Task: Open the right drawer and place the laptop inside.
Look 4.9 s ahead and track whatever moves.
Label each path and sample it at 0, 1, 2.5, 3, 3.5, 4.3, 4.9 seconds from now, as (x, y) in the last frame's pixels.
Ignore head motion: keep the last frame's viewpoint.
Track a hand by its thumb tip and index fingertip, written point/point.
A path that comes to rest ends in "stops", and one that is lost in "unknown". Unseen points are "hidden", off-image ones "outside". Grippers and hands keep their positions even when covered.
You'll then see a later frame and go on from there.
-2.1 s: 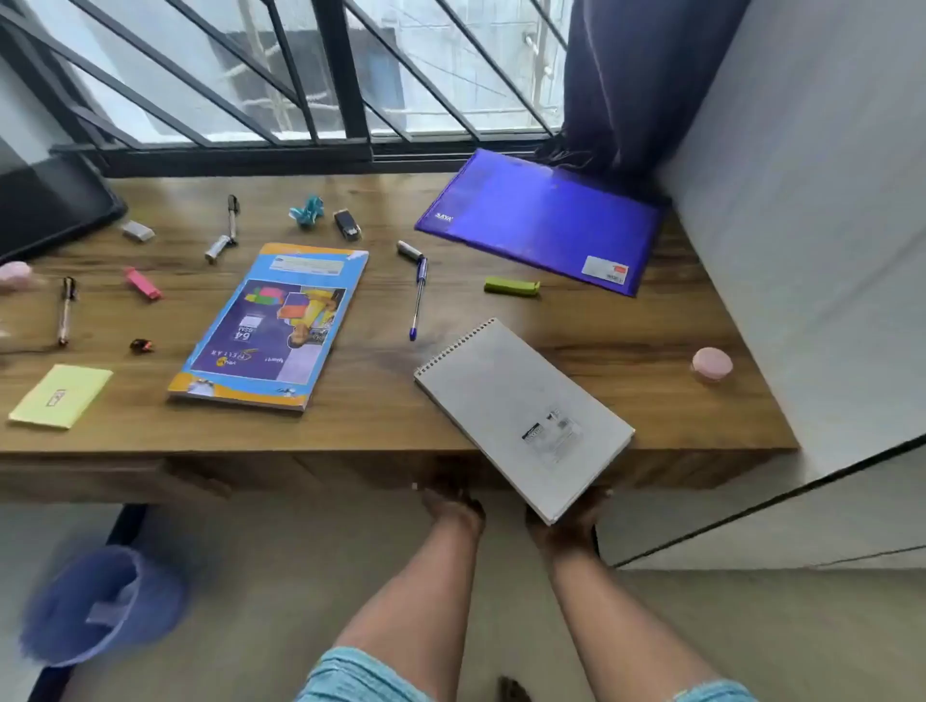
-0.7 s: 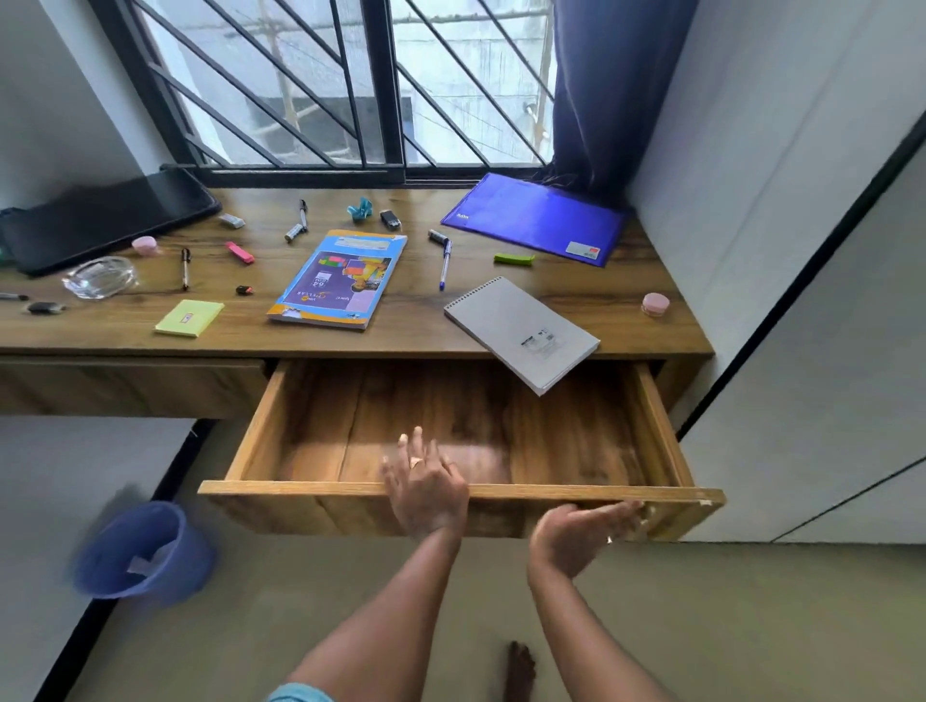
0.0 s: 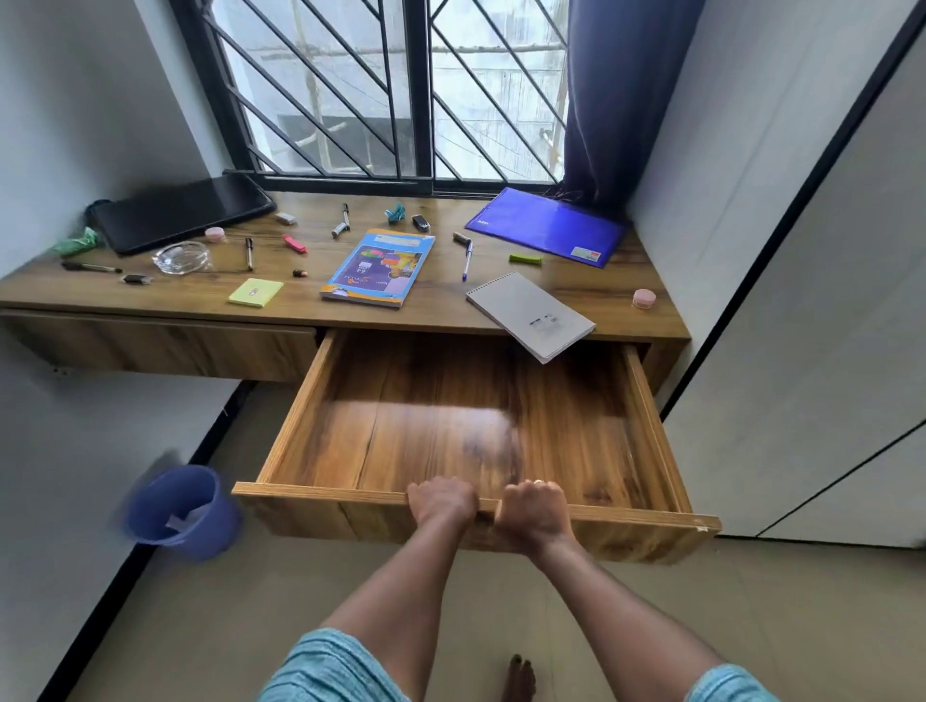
wooden drawer: (477, 441) (511, 495) stops
black laptop case: (181, 211) (181, 211) (181, 211) (181, 211) (196, 211) (160, 145) (61, 96)
left hand: (461, 505)/(455, 505) (448, 514)/(436, 527) (40, 283)/(60, 296) unknown
right hand: (507, 494)/(511, 504) (479, 538)/(491, 560) (97, 267)/(104, 276) unknown

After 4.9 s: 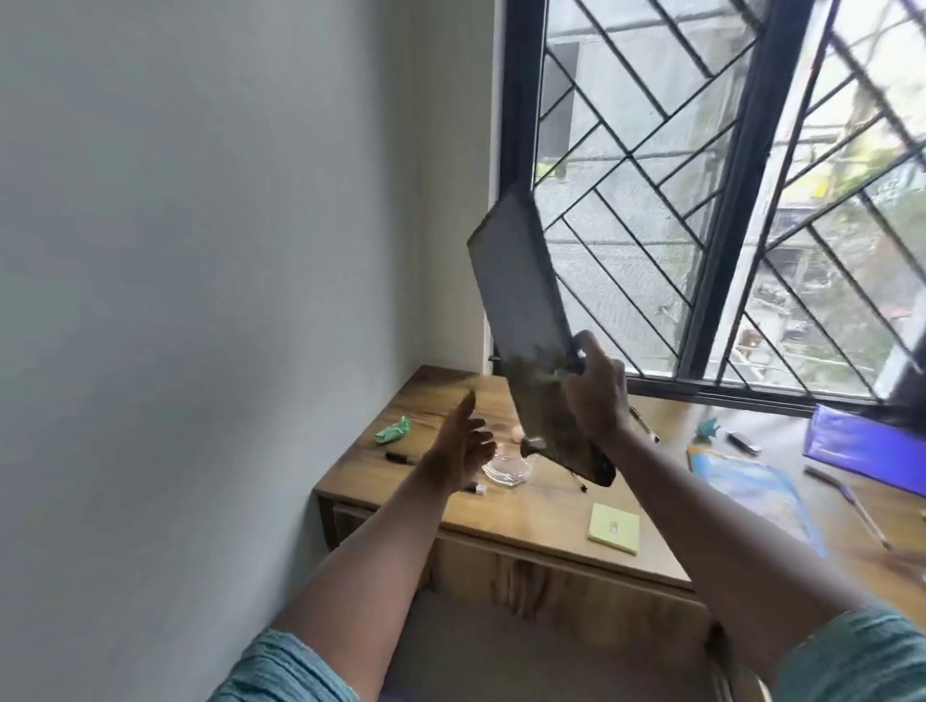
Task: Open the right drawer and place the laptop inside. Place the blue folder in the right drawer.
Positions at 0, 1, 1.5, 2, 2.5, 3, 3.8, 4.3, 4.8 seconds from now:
black laptop case: (532, 333) outside outside outside outside outside outside stops
blue plastic folder: (872, 449) (872, 449) (872, 449) (872, 449) (872, 449) (872, 449) (872, 449) (877, 468) (862, 469)
left hand: (477, 394)/(494, 422) (879, 692)/outside outside outside outside/(751, 688) outside/(769, 686) outside outside outside
right hand: (567, 368)/(567, 353) outside outside unknown

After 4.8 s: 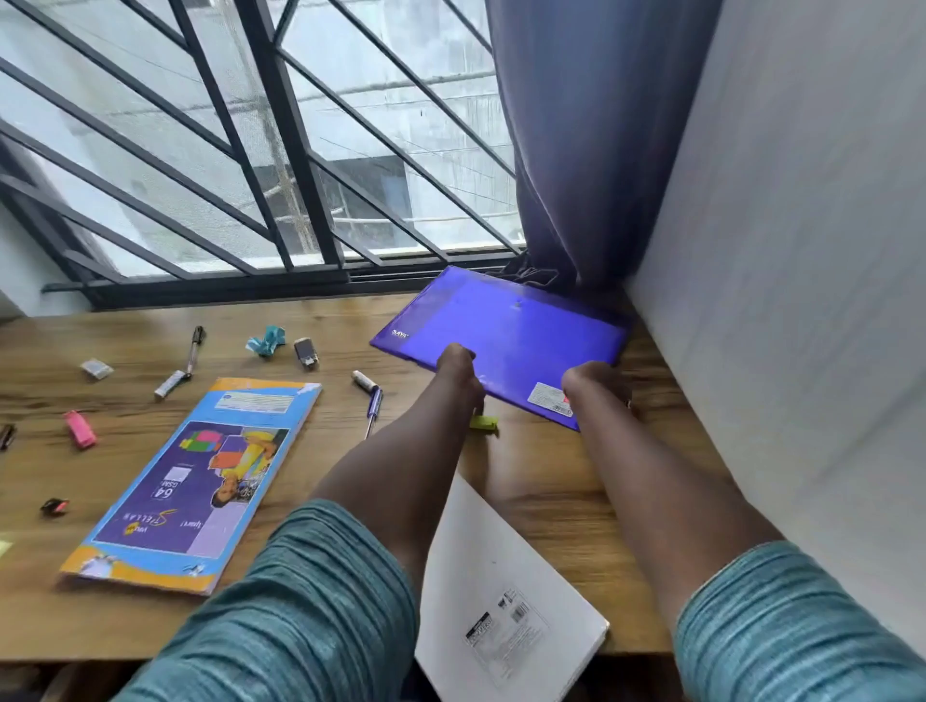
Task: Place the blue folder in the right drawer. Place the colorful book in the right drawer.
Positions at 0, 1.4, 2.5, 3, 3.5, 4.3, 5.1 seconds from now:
blue plastic folder: (502, 340) (369, 122) outside outside outside outside outside
left hand: (475, 359)/(474, 364) outside/(118, 297) outside outside outside outside (70, 547)/(69, 561)
right hand: (580, 376)/(588, 383) (807, 38)/(512, 226) outside outside outside outside (116, 687)/(213, 581)

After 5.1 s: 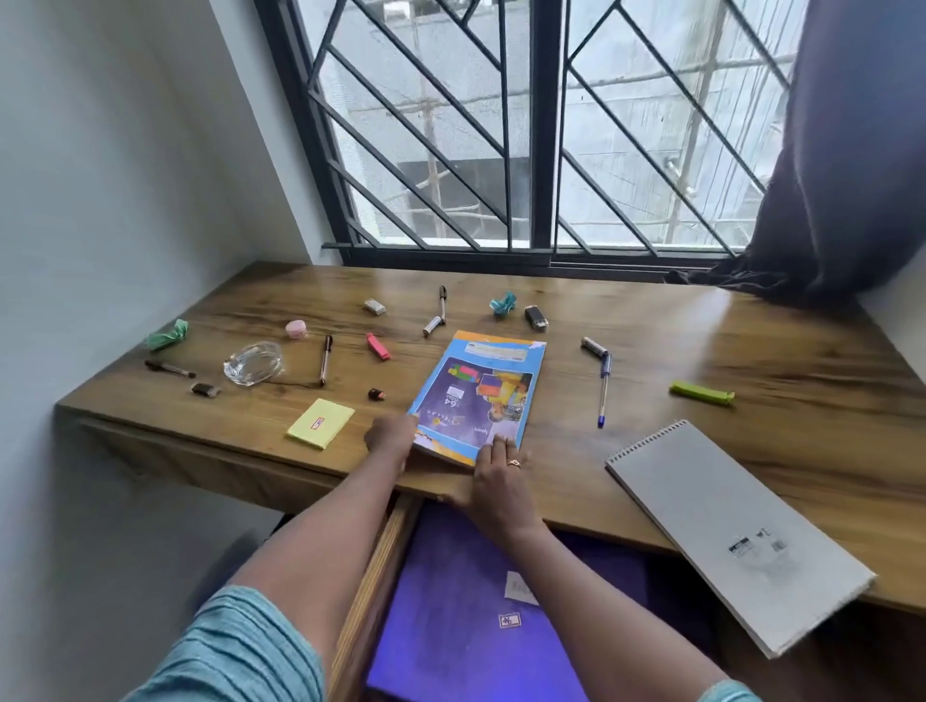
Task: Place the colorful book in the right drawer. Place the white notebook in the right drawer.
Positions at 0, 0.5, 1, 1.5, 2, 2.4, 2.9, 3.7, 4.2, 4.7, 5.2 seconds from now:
colorful book: (479, 395) (463, 370) (500, 455) outside outside outside outside outside stops
white spiral notebook with black cover: (735, 531) (735, 531) (735, 531) (735, 531) (735, 531) (735, 531) (735, 531) (741, 531) (735, 501) outside outside
left hand: (416, 417)/(404, 428) (432, 365)/(432, 386) (386, 456)/(337, 447) outside outside outside outside (744, 599)/(737, 591) (698, 546)/(713, 555) outside outside
right hand: (440, 516)/(491, 468) (485, 438)/(471, 398) (603, 491)/(586, 459) outside outside outside outside (787, 670)/(769, 606) (816, 581)/(803, 545) outside outside

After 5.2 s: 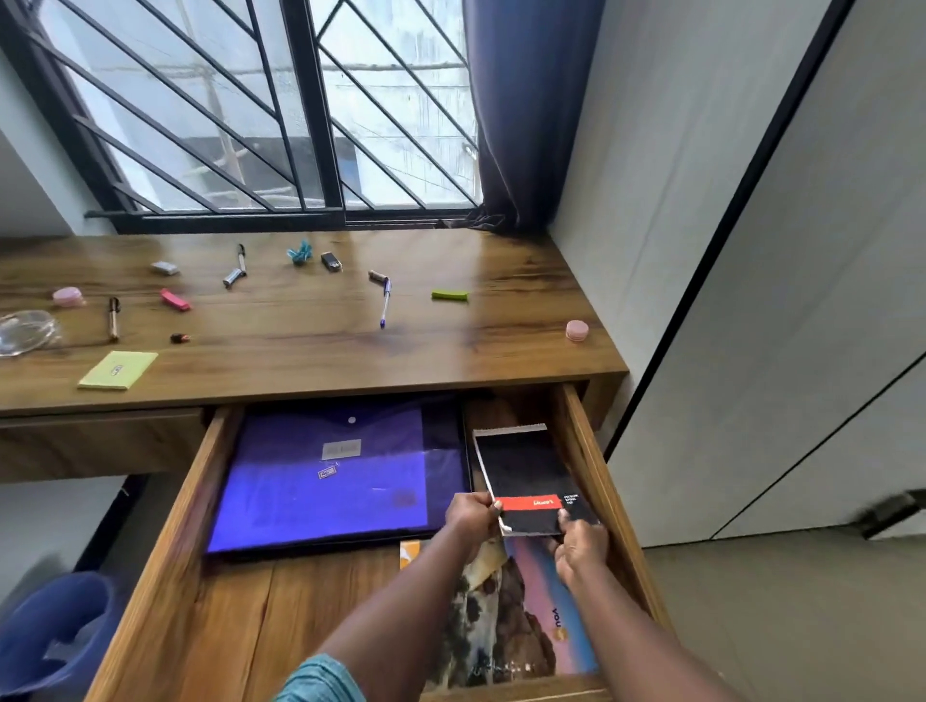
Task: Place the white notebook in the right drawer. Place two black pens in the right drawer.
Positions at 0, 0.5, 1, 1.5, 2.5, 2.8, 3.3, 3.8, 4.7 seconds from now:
white spiral notebook with black cover: (530, 478) (528, 458) stops
black pen: outside outside outside outside outside outside outside outside (49, 471)
black pen: (113, 318) (113, 318) (113, 318) (113, 318) (113, 318) (113, 318) (106, 309) (88, 306) (141, 460)
left hand: (497, 513)/(506, 514) (528, 525)/(507, 502) (487, 505)/(487, 494) (421, 476)/(421, 467) outside outside outside outside (58, 469)/(76, 466)
right hand: (552, 521)/(562, 502) (545, 519)/(546, 504) (548, 509)/(541, 499) (461, 465)/(461, 470) outside (47, 338)/(63, 343) (106, 318)/(115, 319) (89, 316)/(102, 322) (145, 478)/(155, 483)

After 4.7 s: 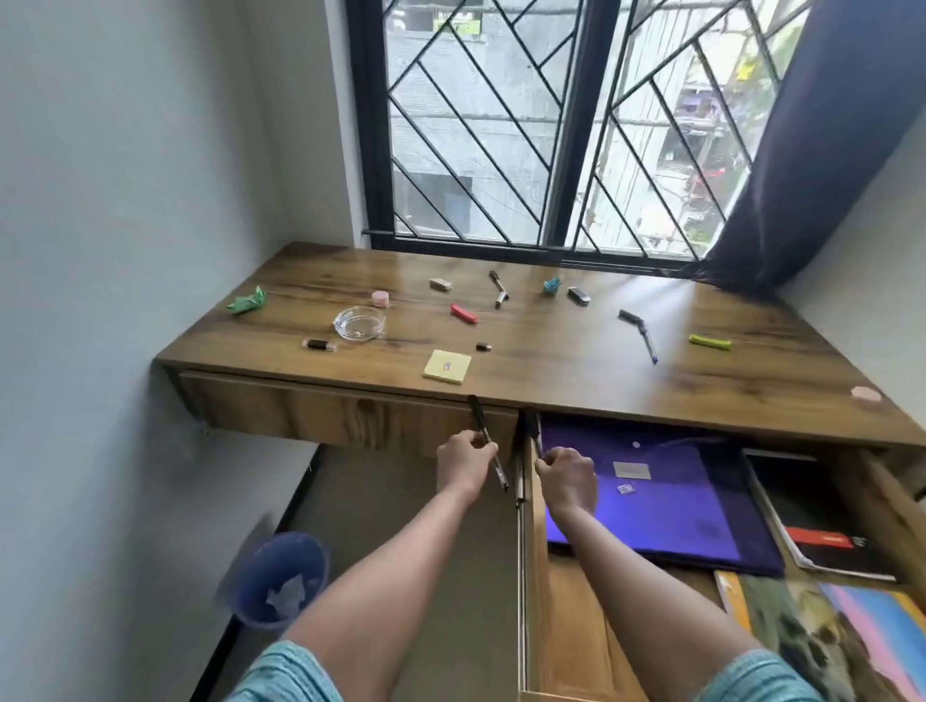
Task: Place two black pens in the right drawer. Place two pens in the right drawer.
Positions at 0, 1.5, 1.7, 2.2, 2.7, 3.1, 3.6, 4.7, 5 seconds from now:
black pen: (488, 441) (718, 652) (718, 652) hidden hidden hidden hidden hidden hidden
black pen: (538, 446) (725, 642) (734, 676) hidden hidden hidden hidden hidden hidden
black pen: (498, 284) (498, 284) (498, 284) (498, 284) (498, 284) (498, 284) (499, 289) (576, 412) (603, 525)
blue pen: (647, 340) (647, 340) (647, 340) (647, 340) (647, 340) (647, 340) (640, 329) (642, 468) (645, 546)
left hand: (494, 442)/(490, 441) (660, 598)/(670, 621) (634, 574)/(621, 577) (491, 422)/(483, 427) (465, 351)/(459, 358) (495, 290)/(489, 299) (511, 275)/(497, 277) (579, 415)/(580, 411) (602, 523)/(600, 523)
right hand: (541, 462)/(539, 468) (731, 607)/(711, 617) (697, 564)/(682, 572) (541, 442)/(535, 442) (532, 384)/(530, 387) (619, 325)/(625, 332) (639, 333)/(642, 340) (642, 464)/(650, 467) (651, 542)/(661, 545)

